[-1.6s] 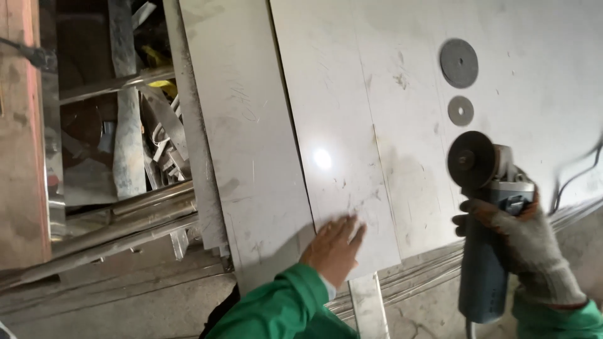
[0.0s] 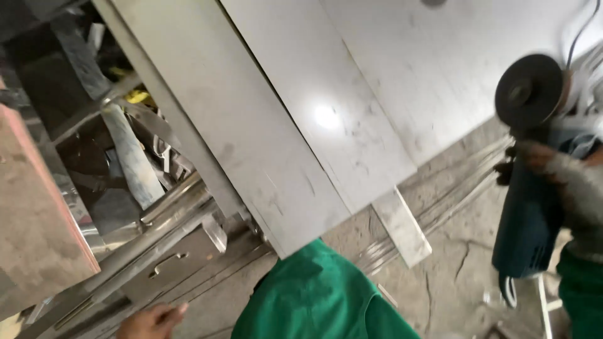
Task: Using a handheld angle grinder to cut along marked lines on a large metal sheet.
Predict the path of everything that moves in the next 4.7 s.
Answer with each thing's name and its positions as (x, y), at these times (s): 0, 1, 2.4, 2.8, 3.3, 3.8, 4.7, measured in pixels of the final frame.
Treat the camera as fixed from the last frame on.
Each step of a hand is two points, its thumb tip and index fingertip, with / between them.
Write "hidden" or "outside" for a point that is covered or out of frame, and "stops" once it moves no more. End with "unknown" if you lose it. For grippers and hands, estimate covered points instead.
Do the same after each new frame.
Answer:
dark blue angle grinder: hidden (412, 39) (395, 47) (389, 36) (392, 47) (386, 39) (380, 26)
left hand: (186, 305)/(181, 317) (298, 81)/(266, 31) stops

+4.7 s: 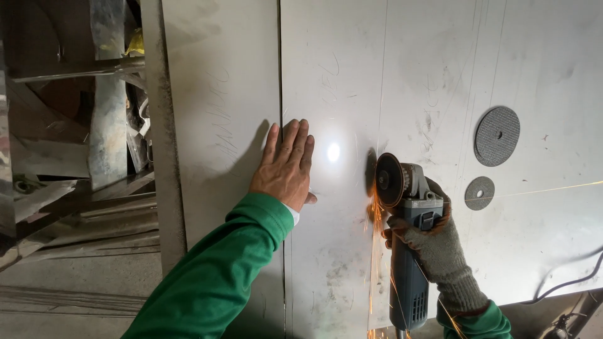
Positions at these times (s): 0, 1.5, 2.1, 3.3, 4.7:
dark blue angle grinder: (411, 235) (412, 201) (412, 194) (412, 178) (415, 150)
right hand: (395, 223)/(418, 182) (396, 192)/(421, 150) (397, 183)/(421, 141) (397, 167)/(422, 123) (402, 140)/(428, 93)

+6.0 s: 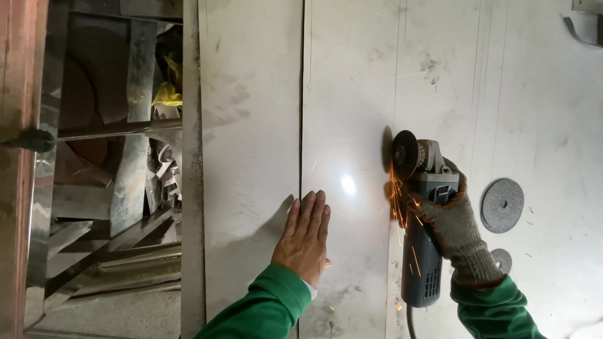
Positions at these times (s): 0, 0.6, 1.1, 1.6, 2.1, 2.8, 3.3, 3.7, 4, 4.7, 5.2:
dark blue angle grinder: (425, 213) (426, 207) (426, 197) (426, 189) (427, 180) (426, 165) (426, 164) (428, 151) (428, 150) (430, 132) (431, 132)
right hand: (404, 198)/(425, 160) (404, 190)/(414, 163) (406, 179)/(432, 145) (407, 173)/(430, 138) (408, 162)/(433, 128) (411, 148)/(437, 116) (406, 145)/(427, 119) (404, 132)/(416, 107) (406, 130)/(429, 100) (411, 111)/(437, 85) (411, 112)/(437, 84)

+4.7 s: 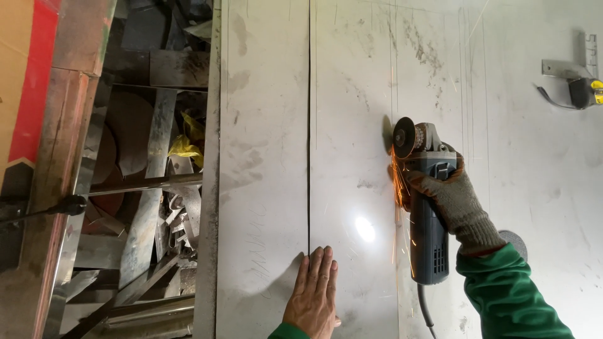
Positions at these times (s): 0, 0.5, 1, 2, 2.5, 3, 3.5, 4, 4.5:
dark blue angle grinder: (428, 194) (429, 194) (428, 183) (428, 173) (427, 163) (426, 161) (438, 168) (490, 333) outside
left hand: (341, 322)/(338, 262) (343, 313)/(338, 262) (341, 314)/(337, 261) (337, 292)/(335, 261) (334, 287)/(337, 261) (333, 282)/(337, 262) (341, 294)/(337, 259) outside/(395, 298) outside
right hand: (409, 176)/(431, 151) (409, 177)/(431, 150) (406, 165)/(425, 138) (404, 154)/(418, 132) (407, 144)/(430, 123) (411, 144)/(432, 120) (422, 145)/(443, 127) (481, 309)/(467, 279) outside

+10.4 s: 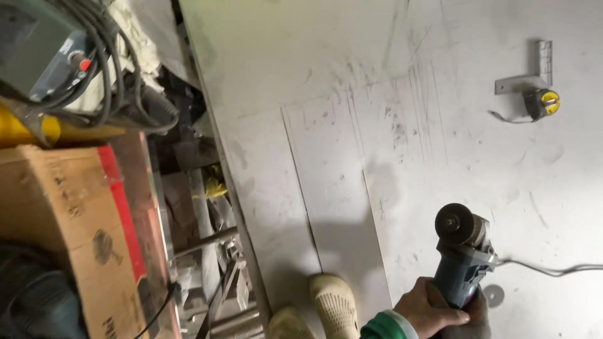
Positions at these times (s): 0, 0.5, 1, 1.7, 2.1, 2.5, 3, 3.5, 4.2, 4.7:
dark blue angle grinder: (460, 268) (417, 246) (416, 250) (389, 210) (384, 209) (383, 208) (381, 205) (383, 204) (389, 202) (380, 200)
left hand: (466, 315)/(441, 296) (425, 275)/(412, 245) (421, 289)/(403, 262) (309, 180)/(300, 145) (309, 181)/(301, 146) (310, 181)/(301, 146) (309, 180)/(301, 145) (309, 181)/(294, 141) stops

